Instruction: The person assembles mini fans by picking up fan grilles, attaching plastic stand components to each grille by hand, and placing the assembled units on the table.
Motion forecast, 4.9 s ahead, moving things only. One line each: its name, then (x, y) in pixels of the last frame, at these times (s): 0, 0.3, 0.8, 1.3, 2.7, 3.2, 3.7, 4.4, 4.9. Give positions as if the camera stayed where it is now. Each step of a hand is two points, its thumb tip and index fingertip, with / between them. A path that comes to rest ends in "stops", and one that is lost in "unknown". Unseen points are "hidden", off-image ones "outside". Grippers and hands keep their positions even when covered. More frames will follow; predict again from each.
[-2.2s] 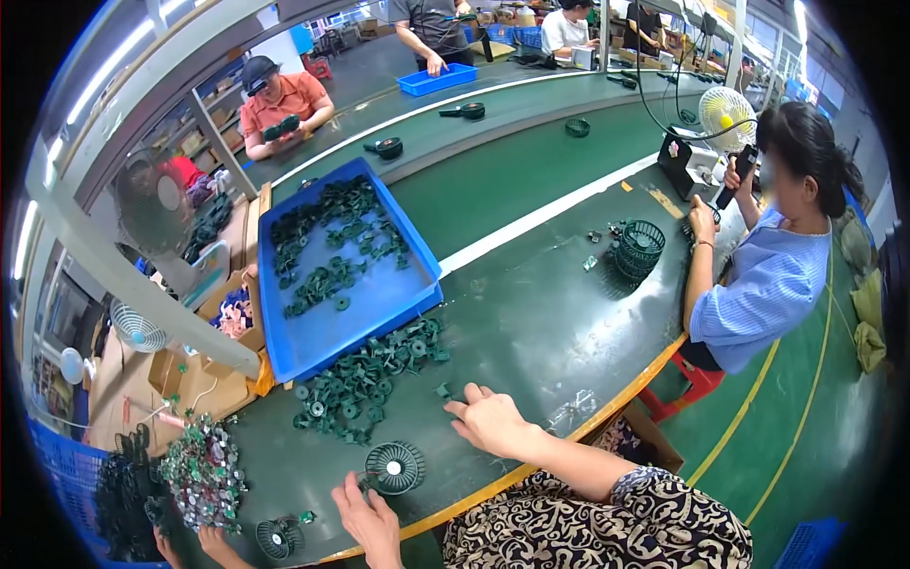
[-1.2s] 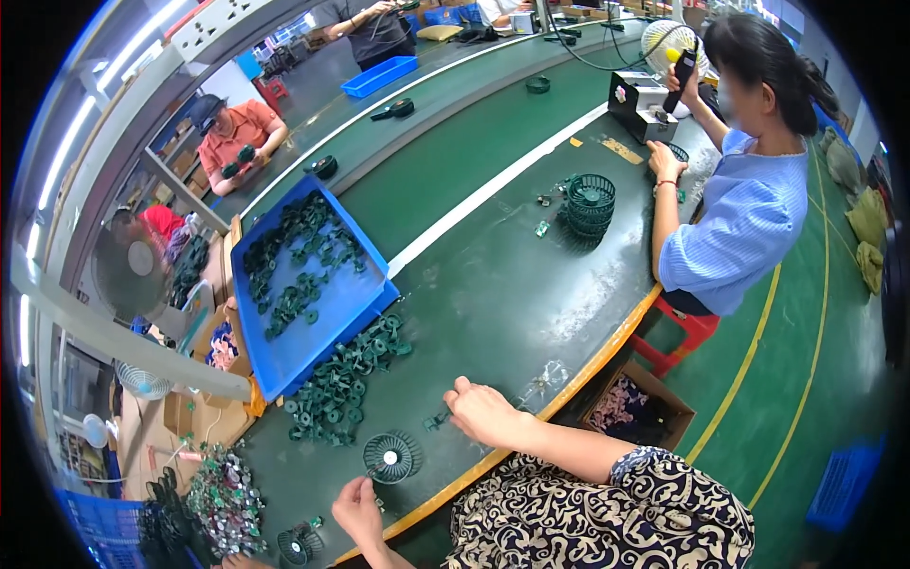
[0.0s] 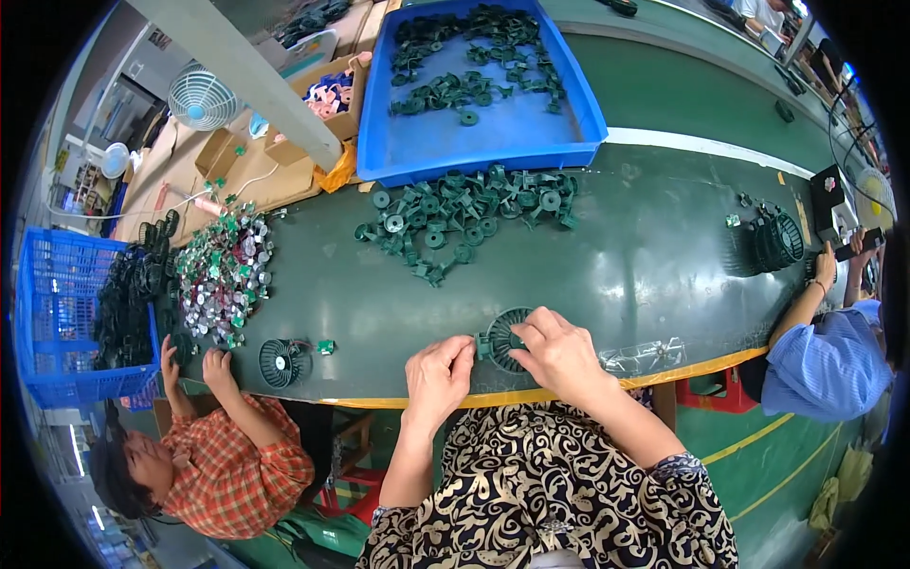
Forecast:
green round fan grille: (512, 340) (509, 340) (509, 337) (505, 343) (659, 275) (674, 272) stops
green round fan grille: (283, 363) (283, 363) (283, 363) (283, 363) (283, 363) (418, 344) (491, 334) (479, 333) (495, 345)
green plastic fan stand: (496, 343) (495, 341) (489, 338) (486, 343) (637, 263) hidden hidden (654, 248) (654, 248)
green plastic fan stand: hidden hidden hidden hidden hidden (567, 196) (571, 224) (551, 289) (556, 306)
left hand: (467, 347)/(466, 342) (473, 342)/(468, 338) (491, 335)/(463, 304) (484, 337)/(463, 313) (280, 357)/(255, 344) (424, 382)/(419, 368) (469, 377)/(476, 345) (436, 347)/(428, 331) (452, 360)/(443, 342)
right hand: (516, 354)/(518, 329) (516, 353)/(520, 338) (524, 349)/(525, 339) (520, 354)/(521, 344) (653, 284)/(663, 269) (588, 208)/(574, 182) (565, 233)/(575, 215) (567, 310)/(565, 287) (571, 321)/(582, 305)

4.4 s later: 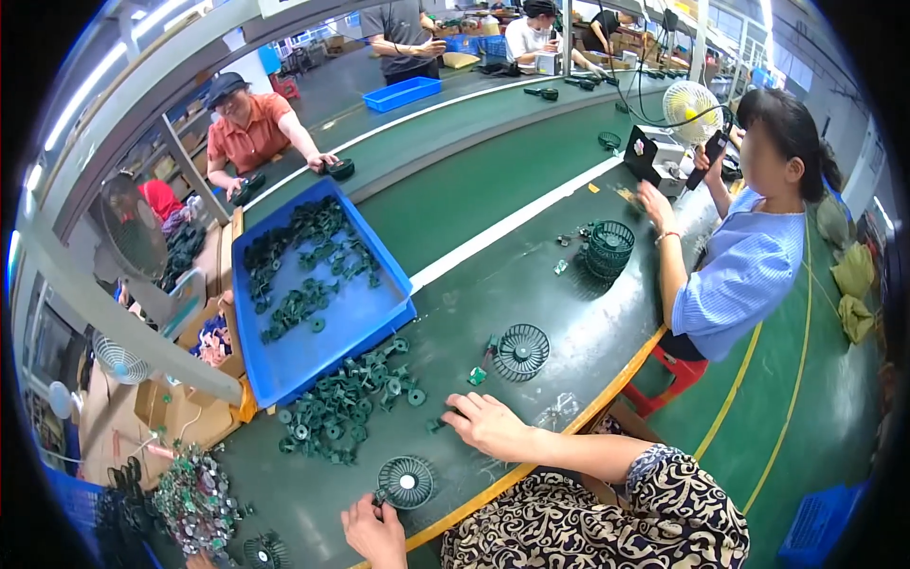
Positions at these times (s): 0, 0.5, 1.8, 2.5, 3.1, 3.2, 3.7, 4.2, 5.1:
green round fan grille: (407, 482) (425, 485) (436, 478) (429, 482) (528, 342) stops
green round fan grille: (264, 555) (264, 555) (264, 555) (264, 555) (264, 555) (264, 555) (310, 537) (395, 489) (412, 490)
green plastic fan stand: (439, 422) (453, 432) (427, 483) (413, 483) (506, 340) stops
green plastic fan stand: hidden hidden hidden hidden (415, 393) (415, 393) (427, 385) (457, 409) (456, 426)
left hand: (383, 508)/(370, 499) (399, 511)/(386, 502) (419, 487)/(411, 491) (406, 490)/(395, 483) (262, 560)/(240, 562) (258, 567)/outside (308, 554)/(287, 547) (443, 515)/(425, 499) (388, 511)/(380, 506)
right hand: (462, 430)/(449, 416) (470, 436)/(471, 420) (456, 486)/(450, 472) (452, 508)/(431, 491) (519, 371)/(521, 352) (505, 373)/(509, 353) (423, 396)/(431, 369) (465, 421)/(463, 402) (473, 432)/(468, 414)

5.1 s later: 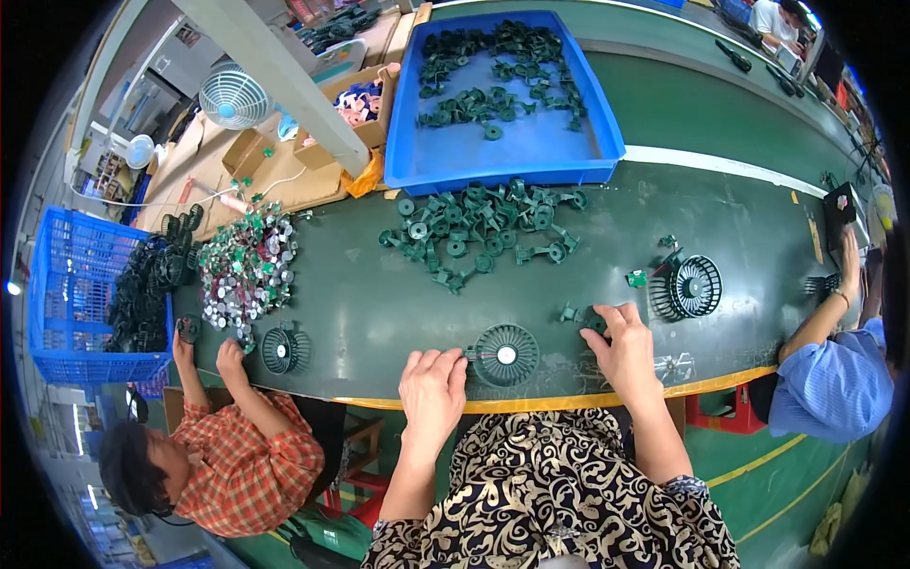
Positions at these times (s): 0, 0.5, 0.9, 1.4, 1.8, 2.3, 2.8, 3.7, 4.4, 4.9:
green round fan grille: (506, 356) (515, 359) (511, 359) (512, 359) (512, 360) (519, 357) (705, 279) stops
green round fan grille: (283, 349) (283, 349) (283, 349) (283, 349) (283, 349) (283, 349) (283, 349) (471, 328) (493, 334) (511, 341)
green plastic fan stand: (582, 316) (498, 363) (495, 362) (495, 359) (494, 360) (500, 355) (684, 264) stops
green plastic fan stand: hidden hidden hidden hidden hidden hidden hidden (562, 245) (599, 322) (494, 350)
left hand: (459, 361)/(455, 351) (470, 368)/(471, 361) (482, 358)/(472, 353) (499, 357)/(459, 323) (496, 360)/(462, 324) (461, 341)/(448, 316) (269, 346)/(243, 339) (446, 361)/(439, 331) (444, 349)/(443, 346) (466, 353)/(465, 349)
right hand: (590, 331)/(599, 311) (516, 375)/(519, 350) (519, 372)/(524, 360) (519, 373)/(521, 352) (520, 372)/(521, 352) (520, 395)/(513, 364) (678, 312)/(687, 293) (576, 244)/(575, 221) (616, 329)/(622, 306) (515, 359)/(516, 335)

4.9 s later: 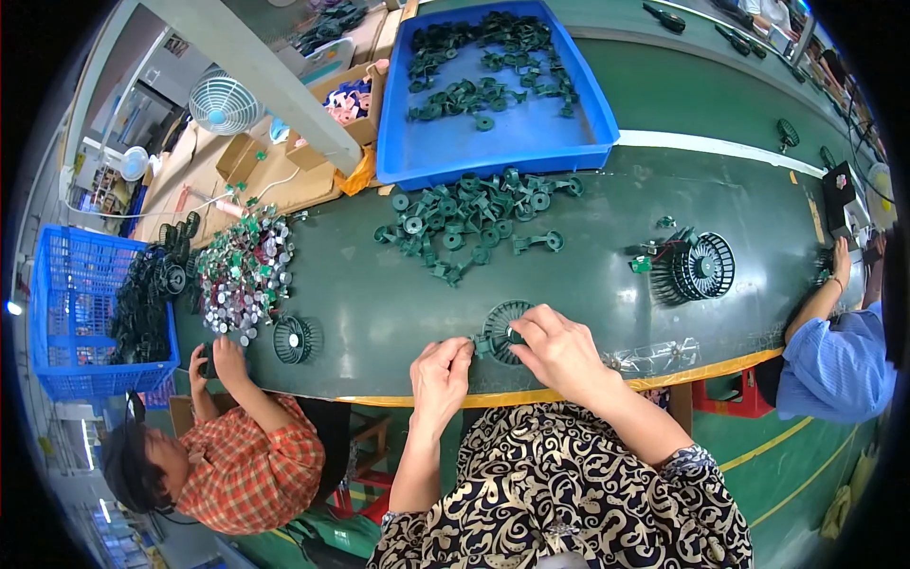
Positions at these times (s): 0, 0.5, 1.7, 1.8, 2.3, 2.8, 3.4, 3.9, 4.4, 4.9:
green round fan grille: (512, 331) (506, 331) (748, 247) (763, 253) (771, 251) stops
green round fan grille: (296, 339) (296, 339) (296, 339) (296, 339) (299, 337) (394, 327) (459, 324) (473, 315) (515, 351) (512, 351)
green plastic fan stand: (495, 341) (489, 334) (727, 232) hidden hidden hidden hidden hidden hidden hidden
green plastic fan stand: (539, 243) (539, 243) (539, 243) (539, 243) (539, 243) (536, 244) (574, 288) (578, 291) (506, 344) (498, 353)
left hand: (467, 346)/(467, 342) (474, 337)/(466, 333) (452, 344)/(443, 324) (438, 341)/(427, 323) (298, 346)/(279, 330) (393, 348)/(392, 344) (421, 349)/(412, 321) (437, 339)/(430, 334) (472, 353)/(470, 352) (477, 353)/(470, 354)
right hand: (517, 350)/(517, 325) (519, 342)/(518, 329) (737, 266)/(744, 256) (755, 267)/(760, 255) (670, 263)/(673, 247) (560, 255)/(560, 240) (578, 310)/(581, 294) (581, 310)/(588, 293) (532, 353)/(538, 328) (518, 365)/(520, 343)

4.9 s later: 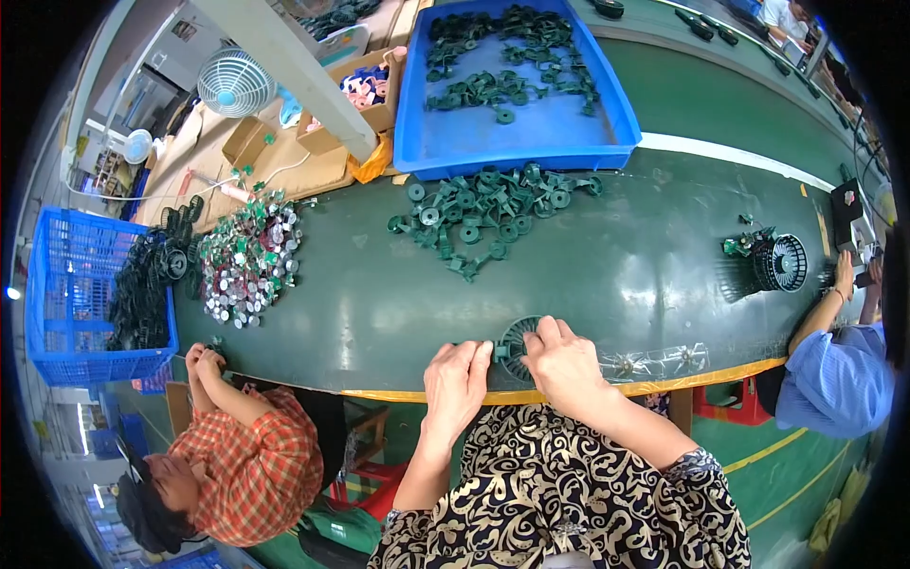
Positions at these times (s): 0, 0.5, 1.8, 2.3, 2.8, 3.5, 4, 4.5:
green round fan grille: (525, 349) (524, 344) (683, 258) stops
green plastic fan stand: (510, 350) (505, 344) (659, 248) stops
green plastic fan stand: hidden hidden (579, 202) (542, 267) stops
left hand: (489, 349)/(482, 350) (501, 339)/(475, 312) (482, 322)/(477, 312) (478, 319)/(474, 313) stops
right hand: (529, 362)/(532, 341) (526, 362)/(532, 339) (580, 218)/(589, 199) (541, 278)/(549, 260) (548, 282)/(552, 260) stops

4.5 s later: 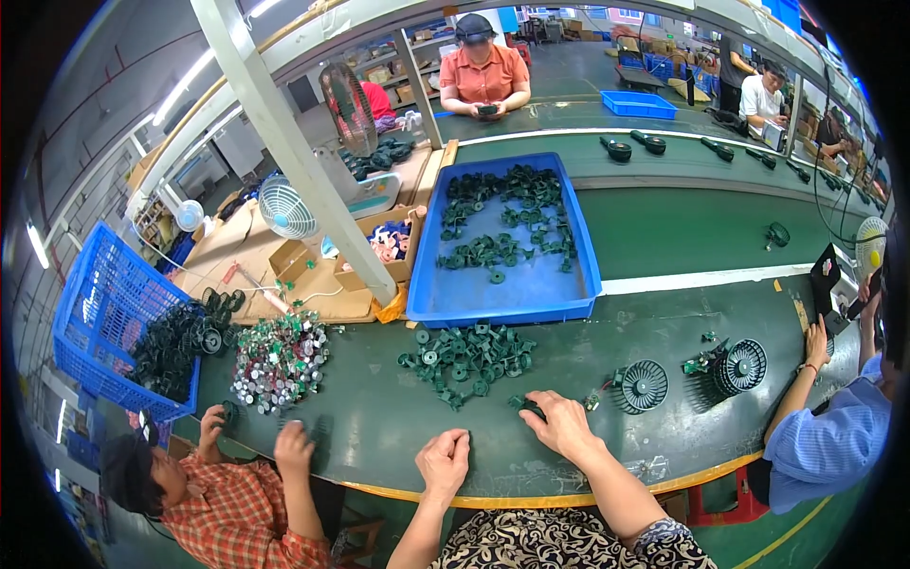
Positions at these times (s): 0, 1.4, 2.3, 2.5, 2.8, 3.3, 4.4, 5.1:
green round fan grille: hidden (338, 427) (338, 427) (347, 427) (444, 439) (483, 448) (499, 455) (500, 456)
green plastic fan stand: (526, 404) (525, 401) (535, 401) (534, 401) (543, 395) (543, 395) (538, 434) (487, 457)
left hand: (464, 436)/(462, 435) outside (372, 409)/(366, 390) (337, 426)/(332, 413) (432, 457)/(433, 450) (444, 453)/(442, 443) (459, 458)/(458, 457) (475, 456)/(464, 448)
right hand: (524, 414)/(530, 396) (522, 406)/(529, 392) (532, 407)/(539, 394) (533, 409)/(540, 396) (547, 404)/(552, 388) (546, 407)/(553, 388) (534, 443)/(543, 422) (507, 470)/(507, 453)

